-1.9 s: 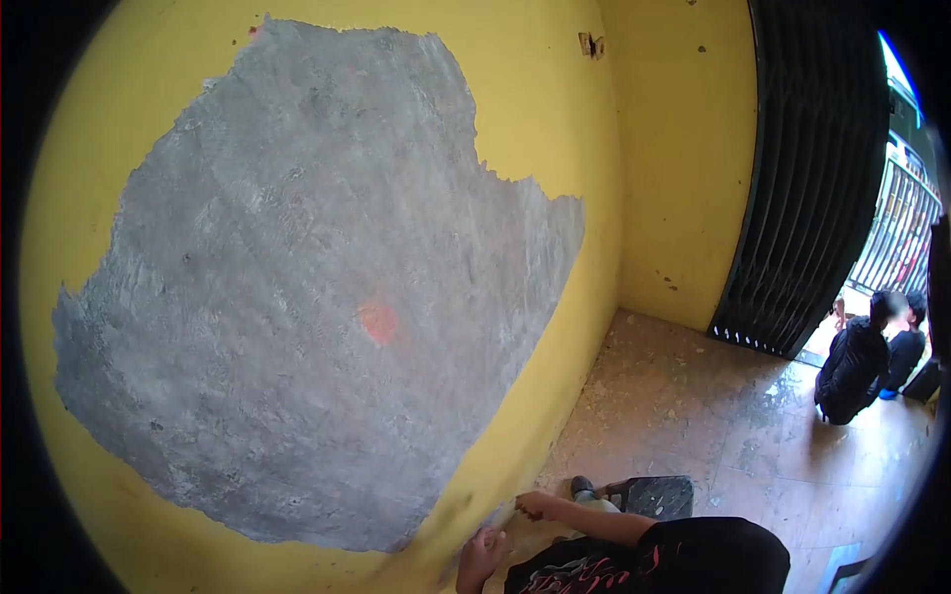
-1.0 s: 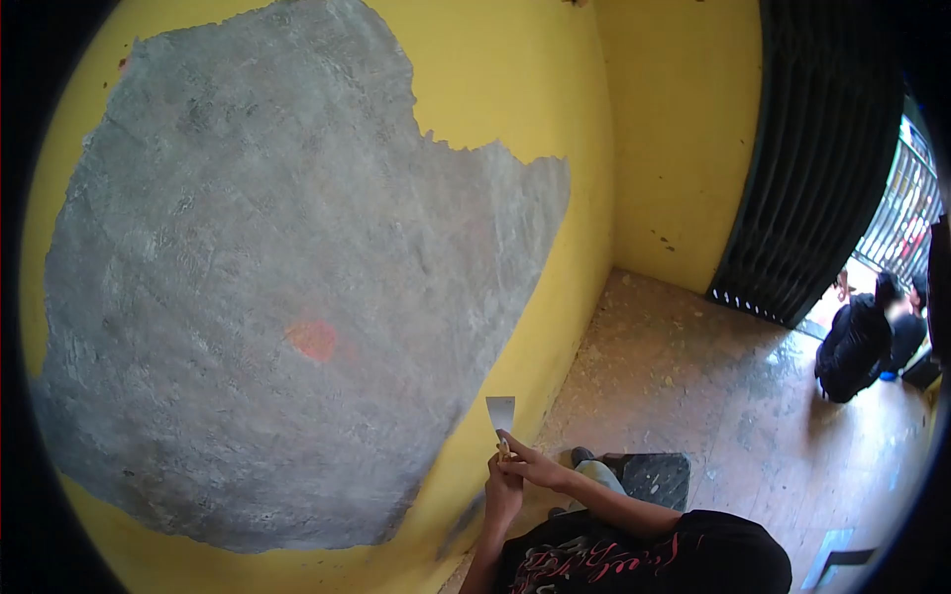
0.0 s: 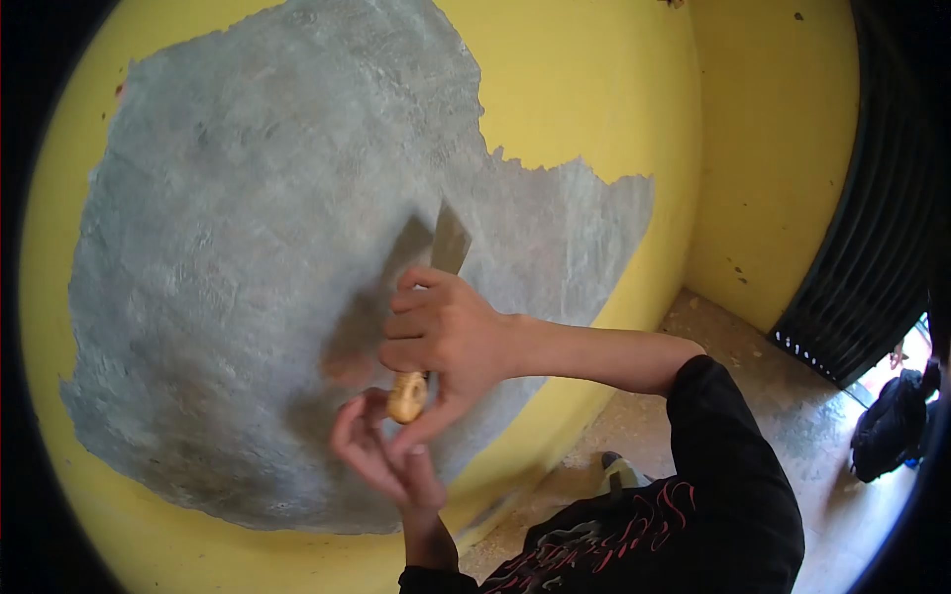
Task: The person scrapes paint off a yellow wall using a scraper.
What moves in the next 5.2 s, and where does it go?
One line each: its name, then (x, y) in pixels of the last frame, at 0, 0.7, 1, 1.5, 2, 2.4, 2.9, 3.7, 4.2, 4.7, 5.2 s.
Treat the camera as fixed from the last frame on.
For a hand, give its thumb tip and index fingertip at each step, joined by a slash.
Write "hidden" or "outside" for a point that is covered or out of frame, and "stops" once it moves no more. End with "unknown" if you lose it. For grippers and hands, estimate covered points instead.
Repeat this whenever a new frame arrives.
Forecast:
metal paint scraper with wooden handle: (438, 275) (464, 146) (482, 141) (489, 160) (482, 158) (486, 149) (496, 128) (509, 140) (503, 132) (528, 129) (513, 142)
left hand: (417, 430)/(365, 395) (472, 264)/(457, 211) (454, 254)/(461, 217) (521, 278)/(512, 251) (302, 231)/(277, 190) (332, 168)/(312, 136) (335, 39)/(351, 3) unknown
right hand: (394, 430)/(418, 371) (403, 304)/(412, 278) (484, 297)/(455, 267) (493, 297)/(482, 276) (456, 257)/(479, 248) (453, 246)/(466, 242) (453, 236)/(478, 226) (480, 266)/(502, 253) (446, 233)/(476, 232) (495, 240)/(513, 240) (492, 254)/(515, 247)

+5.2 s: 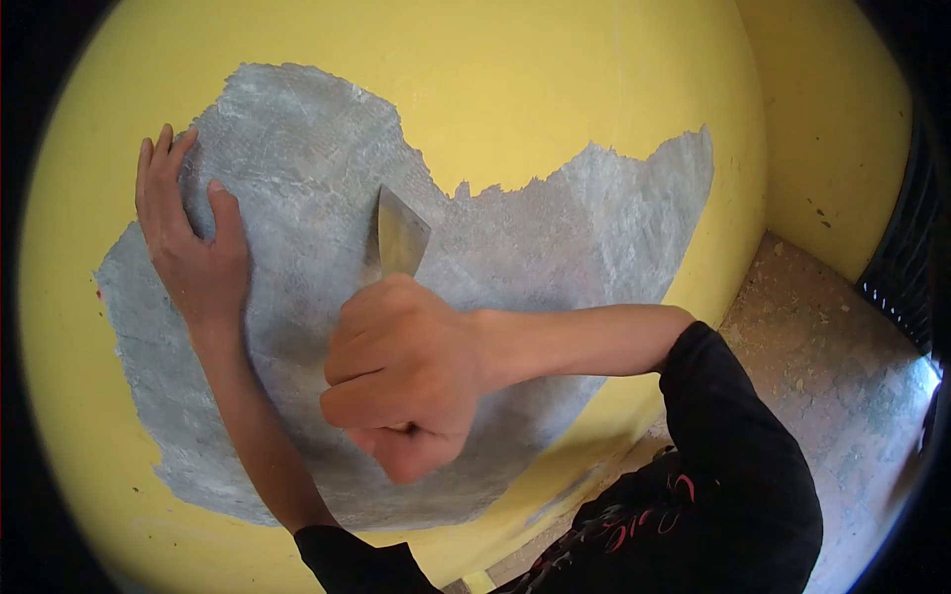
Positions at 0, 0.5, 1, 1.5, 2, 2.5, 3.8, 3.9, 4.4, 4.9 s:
metal paint scraper with wooden handle: (400, 252) (411, 254) (412, 257) (415, 255) (672, 321) (746, 572) (457, 290) (450, 277) (429, 279) (418, 282)
right hand: (374, 432)/(403, 415) (378, 406)/(405, 396) (385, 427)/(411, 411) (392, 418)/(415, 402) (629, 313)/(644, 321) (764, 540)/(766, 545) (487, 353)/(477, 300) (480, 345)/(474, 290) (453, 351)/(455, 291) (447, 347)/(449, 285)

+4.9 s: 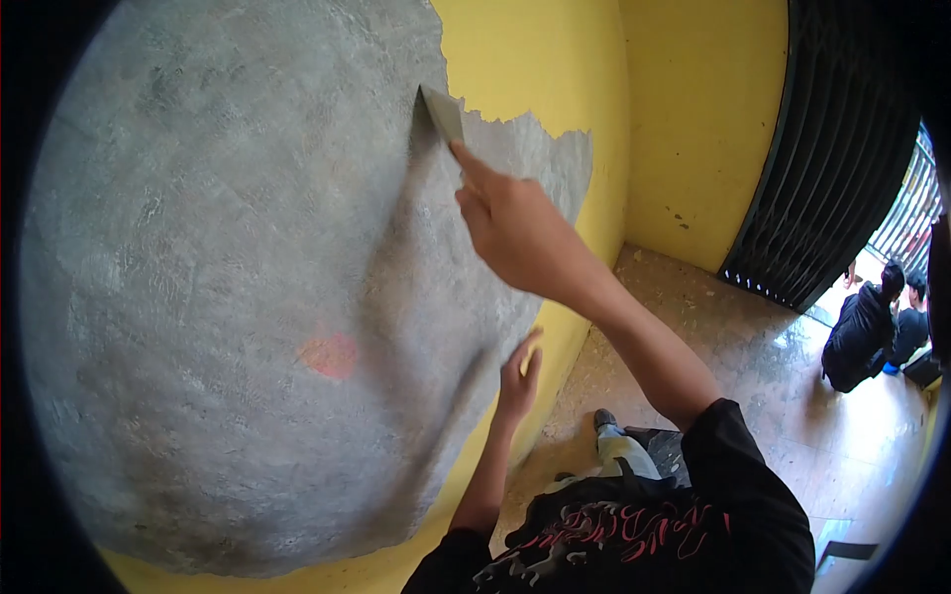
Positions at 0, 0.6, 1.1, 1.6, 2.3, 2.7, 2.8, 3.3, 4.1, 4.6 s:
metal paint scraper with wooden handle: (452, 137) (455, 137) (453, 144) (463, 133) (449, 140) (461, 120) (458, 124) (460, 118) (472, 146) (478, 155)
left hand: (538, 352)/(538, 335) (437, 222)/(445, 176) (472, 241)/(435, 159) (484, 247)/(472, 181) (472, 263)/(467, 208) (476, 255)/(475, 206) (475, 258)/(476, 209) (459, 283)/(459, 240) (474, 260)/(477, 222) (479, 269)/(482, 234)
right hand: (474, 196)/(469, 151) (462, 194)/(459, 148) (468, 188)/(471, 140) (487, 166)/(473, 130) (468, 175)/(464, 152) (477, 164)/(469, 146) (483, 148)/(476, 131) (483, 144)/(472, 121) (482, 163)/(468, 140) (484, 168)/(469, 143)

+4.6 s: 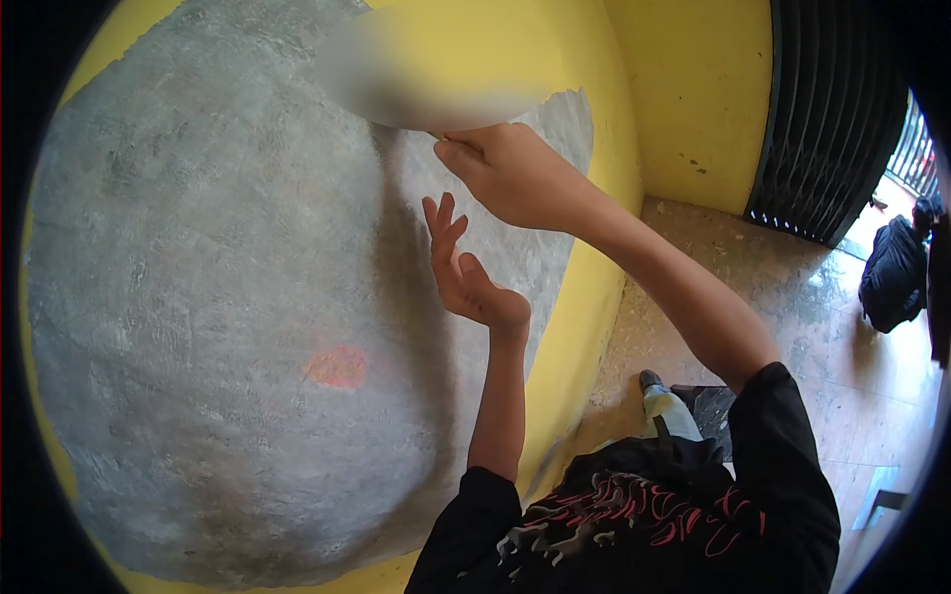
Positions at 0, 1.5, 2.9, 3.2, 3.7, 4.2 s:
metal paint scraper with wooden handle: (441, 138) (414, 110) (400, 116) (418, 126) (640, 274) (690, 319)
left hand: (465, 256)/(464, 219) (491, 262)/(491, 225) (481, 280)/(482, 249) (481, 282)/(482, 257) (573, 412)/(569, 409) (563, 439)/(557, 444)
right hand: (448, 151)/(432, 128) (444, 143)/(429, 119) (437, 143)/(417, 117) (460, 156)/(441, 119) (731, 386)/(730, 379) (690, 325)/(695, 336)

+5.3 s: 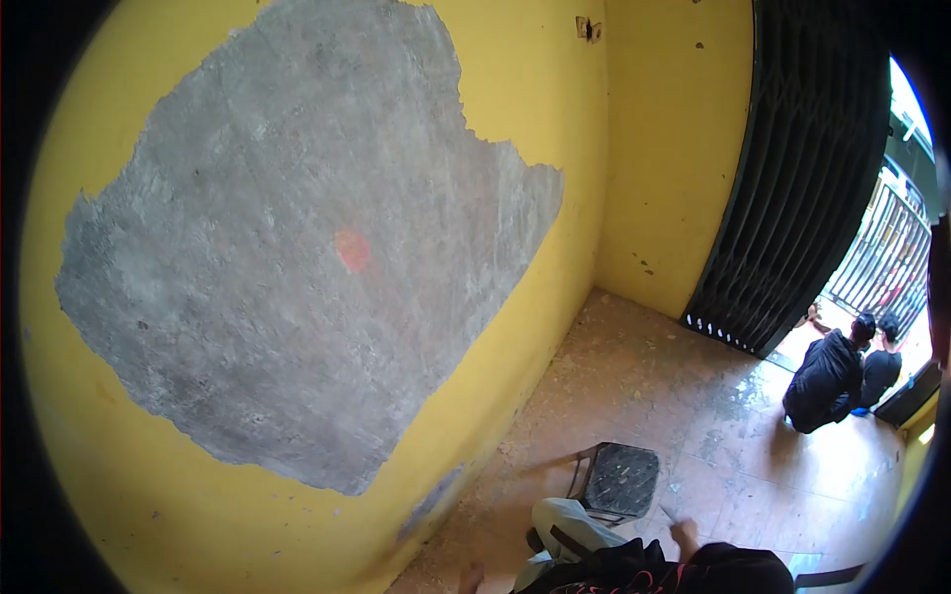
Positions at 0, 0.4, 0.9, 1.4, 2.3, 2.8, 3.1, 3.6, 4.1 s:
metal paint scraper with wooden handle: (673, 520) (519, 440) (679, 482) (659, 404) (600, 208) (562, 196) stops
left hand: (483, 549)/(479, 552) (483, 530)/(483, 528) (501, 560)/(499, 564) (588, 441)/(584, 445) (605, 206)/(604, 214) (568, 192)/(574, 202) stops
right hand: (666, 522)/(672, 523) (527, 450)/(530, 447) (675, 489)/(681, 498) (658, 414)/(662, 415) (617, 213)/(617, 228) (576, 199)/(578, 215) stops

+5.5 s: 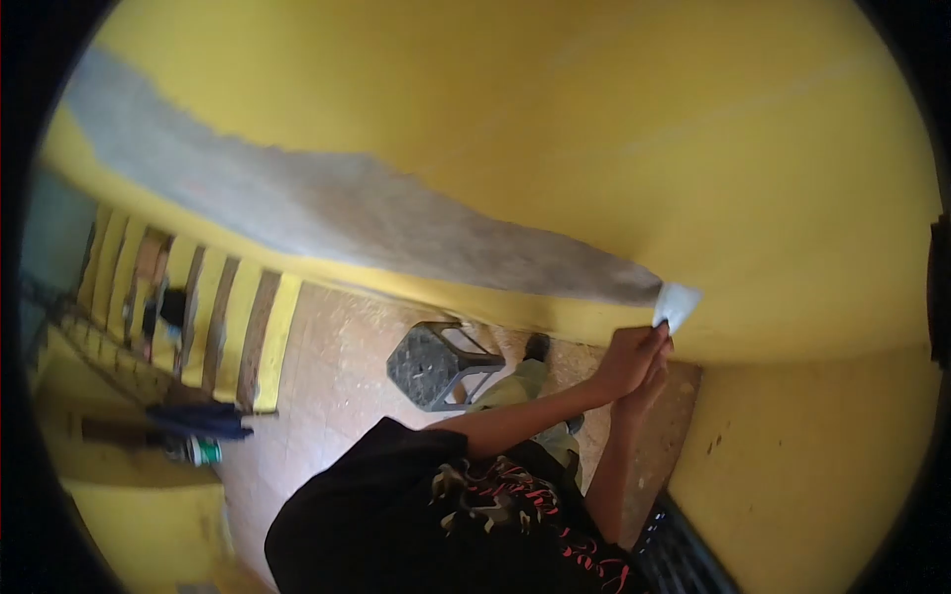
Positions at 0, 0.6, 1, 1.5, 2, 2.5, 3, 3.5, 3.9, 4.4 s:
metal paint scraper with wooden handle: (670, 315) (654, 313) (652, 313) (652, 308) (646, 312) (653, 306) (642, 309) (647, 311) (655, 307) (655, 318)
right hand: (648, 352)/(649, 334) (655, 347)/(637, 343) (658, 347)/(634, 345) (655, 343)/(637, 338) (652, 348)/(630, 340) (651, 345)/(630, 344) (653, 339)/(634, 332) (651, 341)/(633, 336) (658, 343)/(644, 335) (656, 347)/(640, 340)

